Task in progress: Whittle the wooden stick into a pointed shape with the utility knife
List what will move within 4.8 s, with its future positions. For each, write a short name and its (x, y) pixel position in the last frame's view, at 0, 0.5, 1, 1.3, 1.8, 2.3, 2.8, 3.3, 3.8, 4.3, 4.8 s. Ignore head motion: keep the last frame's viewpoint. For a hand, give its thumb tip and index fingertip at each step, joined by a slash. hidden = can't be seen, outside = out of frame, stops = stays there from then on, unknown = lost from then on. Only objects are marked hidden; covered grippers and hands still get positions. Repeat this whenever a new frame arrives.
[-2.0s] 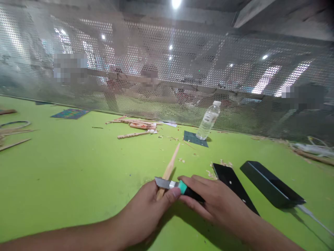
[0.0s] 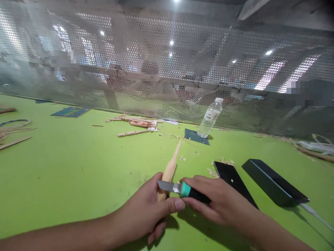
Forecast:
tapered wooden stick: (166, 181) (165, 179) (163, 182) (164, 182) (163, 188) (160, 194) (159, 191) (161, 194) (160, 190) (161, 192) (161, 194)
black and teal utility knife: (191, 192) (187, 194) (188, 185) (204, 167) (199, 175) (189, 192) (188, 188) (188, 193) (193, 183) (188, 190) (189, 195)
left hand: (187, 199)/(173, 192) (187, 195)/(175, 197) (181, 183)/(173, 196) (180, 184)/(169, 198) (174, 180)/(177, 180) (188, 194)/(178, 193) (181, 182)/(172, 195) (191, 198)/(177, 202) (184, 186)/(175, 195) (186, 189)/(176, 199) (193, 200)/(175, 197)
right hand: (183, 201)/(184, 197) (182, 204)/(177, 188) (182, 191)/(180, 179) (196, 168)/(195, 159) (191, 179)/(187, 169) (185, 200)/(178, 185) (182, 193)/(180, 181) (187, 202)/(179, 186) (187, 190)/(183, 177) (185, 198)/(179, 181) (185, 202)/(179, 188)

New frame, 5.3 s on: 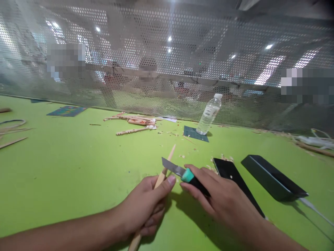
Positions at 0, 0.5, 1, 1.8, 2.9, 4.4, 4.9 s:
tapered wooden stick: (158, 186) (149, 197) (148, 201) (145, 200) (150, 160) (152, 151) (154, 151)
black and teal utility knife: (193, 181) (206, 163) (197, 166) (193, 174) stops
left hand: (175, 175)/(168, 196) (161, 165)/(167, 191) (155, 158)/(179, 191) (158, 153)/(173, 181) (157, 145)/(160, 152) (155, 165)/(159, 164) (156, 171)/(158, 166)
right hand: (186, 187)/(183, 172) (197, 165)/(195, 161) (189, 166)/(186, 165) (195, 245)/(194, 207) (192, 234)/(189, 214) stops

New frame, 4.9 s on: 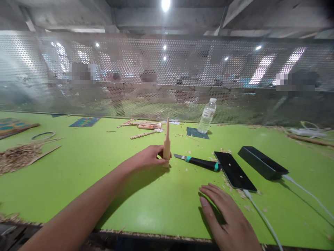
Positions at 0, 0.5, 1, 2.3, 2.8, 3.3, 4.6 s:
tapered wooden stick: (166, 148) (165, 146) (168, 147) (176, 150) (180, 175) (174, 177) (181, 165)
black and teal utility knife: (198, 162) (198, 162) (198, 162) (206, 152) (210, 151) (205, 158) (203, 159)
left hand: (170, 162)/(170, 159) (172, 167)/(169, 164) (176, 155)/(174, 166) (180, 149)/(181, 166) (194, 162)/(189, 168) (192, 157)/(192, 171) (194, 160)/(187, 169)
right hand: (202, 203)/(199, 192) (201, 202)/(198, 192) (208, 198)/(200, 189) (193, 153)/(198, 161) (199, 153)/(206, 162) (194, 152)/(199, 164) (199, 157)/(194, 148)

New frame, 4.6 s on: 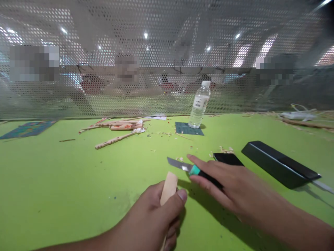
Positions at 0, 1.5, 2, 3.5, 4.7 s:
tapered wooden stick: (166, 199) (163, 210) (159, 213) (162, 207) (160, 195)
black and teal utility knife: (201, 175) (205, 167) (203, 172) (204, 166) (199, 186)
left hand: (189, 188)/(179, 204) (170, 175)/(179, 196) (181, 183)/(177, 189) (169, 176)/(180, 188) (186, 181)/(172, 209)
right hand: (197, 179)/(186, 159) (198, 167)/(192, 150) (196, 173)/(186, 156) (197, 165)/(190, 153) (191, 194)/(178, 170)

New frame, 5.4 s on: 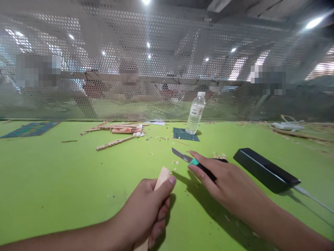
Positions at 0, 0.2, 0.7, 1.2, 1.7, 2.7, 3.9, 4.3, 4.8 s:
tapered wooden stick: (159, 190) (158, 189) (159, 190) (158, 191) (159, 189) (160, 189) (150, 215) (151, 217) (151, 214)
black and teal utility knife: (201, 167) (196, 176) (192, 184) (195, 180) (194, 177) (195, 173) (191, 181) (190, 183) (195, 172)
left hand: (177, 176)/(164, 209) (179, 180)/(166, 208) (180, 178)/(168, 209) (179, 182)/(166, 213) (179, 180)/(165, 210) (178, 177)/(168, 209) (179, 177)/(169, 196) (181, 175)/(169, 196) (182, 179)/(167, 199)
right hand: (194, 166)/(189, 153) (188, 178)/(179, 163) (184, 188)/(174, 169) (188, 183)/(177, 166) (187, 179)/(181, 162) (188, 176)/(183, 159) (183, 186)/(173, 169) (182, 187)/(178, 167) (187, 174)/(182, 159)

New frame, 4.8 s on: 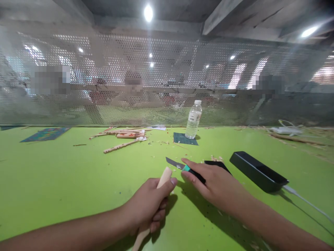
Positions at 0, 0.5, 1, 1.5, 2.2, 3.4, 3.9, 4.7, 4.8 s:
black and teal utility knife: (192, 172) (188, 182) (188, 179) (191, 175) (194, 169) (198, 186) (196, 189) (200, 189) (200, 191)
right hand: (185, 174)/(181, 161) (181, 186)/(172, 170) (182, 179)/(180, 164) (184, 177)/(178, 164) (186, 168)/(184, 157) (181, 164)/(188, 188) (179, 168)/(186, 188) (180, 168)/(189, 187) (178, 170)/(187, 189)

